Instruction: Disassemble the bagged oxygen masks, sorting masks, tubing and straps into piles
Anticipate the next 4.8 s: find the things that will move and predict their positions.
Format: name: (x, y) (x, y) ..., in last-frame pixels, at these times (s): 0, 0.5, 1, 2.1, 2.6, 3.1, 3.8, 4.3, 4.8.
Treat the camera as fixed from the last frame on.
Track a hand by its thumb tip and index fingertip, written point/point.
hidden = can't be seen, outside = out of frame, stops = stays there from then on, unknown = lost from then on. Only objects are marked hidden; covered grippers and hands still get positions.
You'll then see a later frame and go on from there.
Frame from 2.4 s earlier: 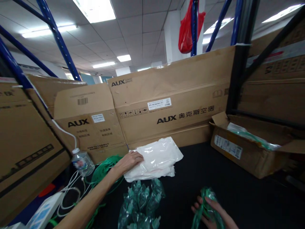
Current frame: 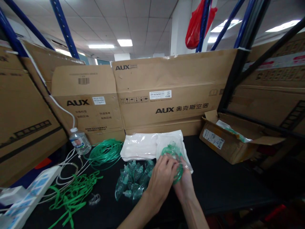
green oxygen mask with coiled tubing: (173, 162) (187, 162) (161, 168) (192, 155) (193, 149) (198, 155) (189, 159) stops
white and clear plastic pouch: (173, 151) (193, 163) (165, 172) (195, 156) (195, 147) (201, 153) (191, 161) stops
translucent green oxygen mask: hidden hidden hidden hidden hidden (140, 196) (140, 196) (147, 205) (148, 210)
left hand: (176, 165)/(178, 167) (192, 184)/(184, 169) (155, 165)/(153, 161) (187, 164)/(187, 161) (191, 197)/(196, 200) (192, 202)/(196, 199) (139, 212)/(141, 211) (141, 210)/(145, 211) (97, 205)/(102, 193)
right hand: (178, 154)/(173, 152) (198, 154)/(188, 152) (171, 169)/(166, 164) (221, 178)/(229, 179) (188, 139)/(190, 135) (191, 145)/(194, 140) (157, 183)/(155, 175) (150, 208)/(143, 191) (142, 215)/(141, 199)

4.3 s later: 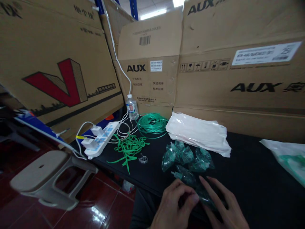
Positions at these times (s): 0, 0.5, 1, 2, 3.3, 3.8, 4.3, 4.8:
translucent green oxygen mask: (205, 195) (207, 202) (210, 202) (208, 198) (215, 207) (218, 205) (218, 205) (215, 210)
small metal nose clip: hidden hidden hidden (147, 155) (199, 199) (205, 193) (207, 195) (203, 198)
left hand: (196, 195)/(199, 198) (146, 163)/(150, 155) (148, 159)/(151, 156) (150, 159)/(148, 153) (198, 196)/(200, 190) (206, 195)/(205, 189) (204, 193)/(207, 190) (204, 196)/(200, 190)
right hand: (206, 199)/(201, 178) (197, 201)/(196, 184) (199, 199)/(199, 184) (197, 198)/(199, 182) (204, 197)/(205, 211) (205, 194)/(207, 208) (206, 193)/(210, 213) (205, 203)/(209, 215)

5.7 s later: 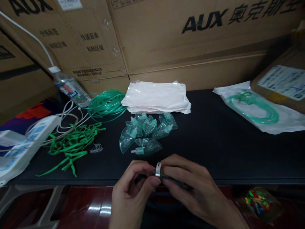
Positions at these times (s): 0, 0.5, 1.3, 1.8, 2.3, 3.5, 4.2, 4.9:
translucent green oxygen mask: (169, 178) (164, 178) (170, 167) (171, 169) (171, 169) (163, 164) (162, 160) (161, 161)
small metal nose clip: (158, 169) (155, 170) (156, 164) (157, 165) (158, 163) (155, 157) stops
left hand: (158, 173)/(152, 173) (158, 173)/(154, 178) (154, 171)/(153, 170) (153, 169)/(153, 167) (153, 168)/(148, 164) (151, 162)/(150, 162) (152, 157)/(150, 147) (153, 157)/(150, 149)
right hand: (163, 183)/(156, 182) (161, 182)/(156, 175) (158, 169)/(153, 160) (161, 169)/(153, 165) (162, 167)/(155, 169) (157, 165)/(150, 159) (159, 162)/(157, 154) (160, 161)/(152, 154)

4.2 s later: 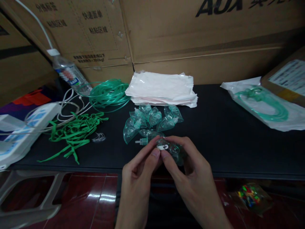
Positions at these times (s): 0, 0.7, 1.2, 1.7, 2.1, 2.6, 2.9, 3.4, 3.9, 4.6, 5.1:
translucent green oxygen mask: (169, 151) (168, 152) (167, 151) (168, 153) (167, 151) (169, 151) (168, 152) (167, 145) (169, 145) (171, 145) (172, 143)
small metal nose clip: (163, 146) (163, 148) (160, 146) (160, 143) (159, 144) (161, 145) (160, 145) (159, 141) (159, 139) (165, 141) (168, 139)
left hand: (160, 147)/(156, 137) (160, 146)/(155, 140) (159, 144)/(156, 139) (157, 142)/(154, 138) (158, 143)/(156, 139) (162, 146)/(158, 141) (160, 143)/(157, 140) (157, 140)/(156, 138) (158, 138)/(156, 139) (164, 139)/(157, 139) (164, 139)/(159, 140)
right hand: (166, 152)/(164, 145) (167, 152)/(158, 144) (166, 154)/(165, 142) (164, 153)/(166, 141) (166, 154)/(159, 148) (167, 153)/(158, 148) (168, 153)/(159, 145) (167, 152)/(157, 144) (164, 143)/(161, 138) (168, 147)/(165, 135) (169, 141)/(168, 134)

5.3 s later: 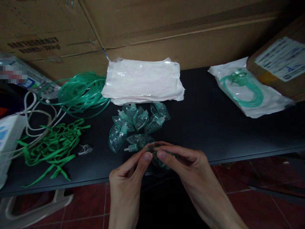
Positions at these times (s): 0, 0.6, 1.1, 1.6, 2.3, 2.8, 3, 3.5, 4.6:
translucent green oxygen mask: (160, 156) (160, 157) (159, 156) (159, 160) (159, 163) (160, 163) (160, 164) (157, 165) (158, 173)
small metal nose clip: (154, 151) (158, 150) (157, 152) (158, 155) (158, 159) (160, 163) (160, 162) (157, 163) (154, 167)
left hand: (150, 152)/(148, 148) (152, 153)/(149, 149) (154, 154)/(149, 149) (153, 155)/(151, 151) (154, 160)/(149, 155) (155, 164)/(150, 159) (154, 163)/(148, 158) (151, 163)/(147, 158) (153, 167)/(151, 161)
right hand: (157, 154)/(156, 148) (163, 153)/(157, 146) (162, 157)/(154, 148) (163, 157)/(159, 150) (161, 160)/(156, 155) (164, 164)/(156, 162) (167, 163)/(156, 159) (163, 165)/(158, 162) (157, 168)/(152, 168)

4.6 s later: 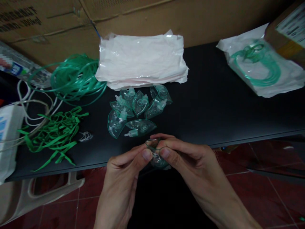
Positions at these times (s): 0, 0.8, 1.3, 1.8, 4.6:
translucent green oxygen mask: (158, 155) (156, 146) (156, 148) (157, 140) outside
left hand: (153, 149)/(151, 144) (154, 154)/(143, 144) (158, 171)/(146, 143) (155, 141)/(155, 135) unknown
right hand: (157, 149)/(151, 149) (161, 160)/(159, 159) (173, 156)/(161, 159) (187, 153)/(189, 134) outside/(241, 146)

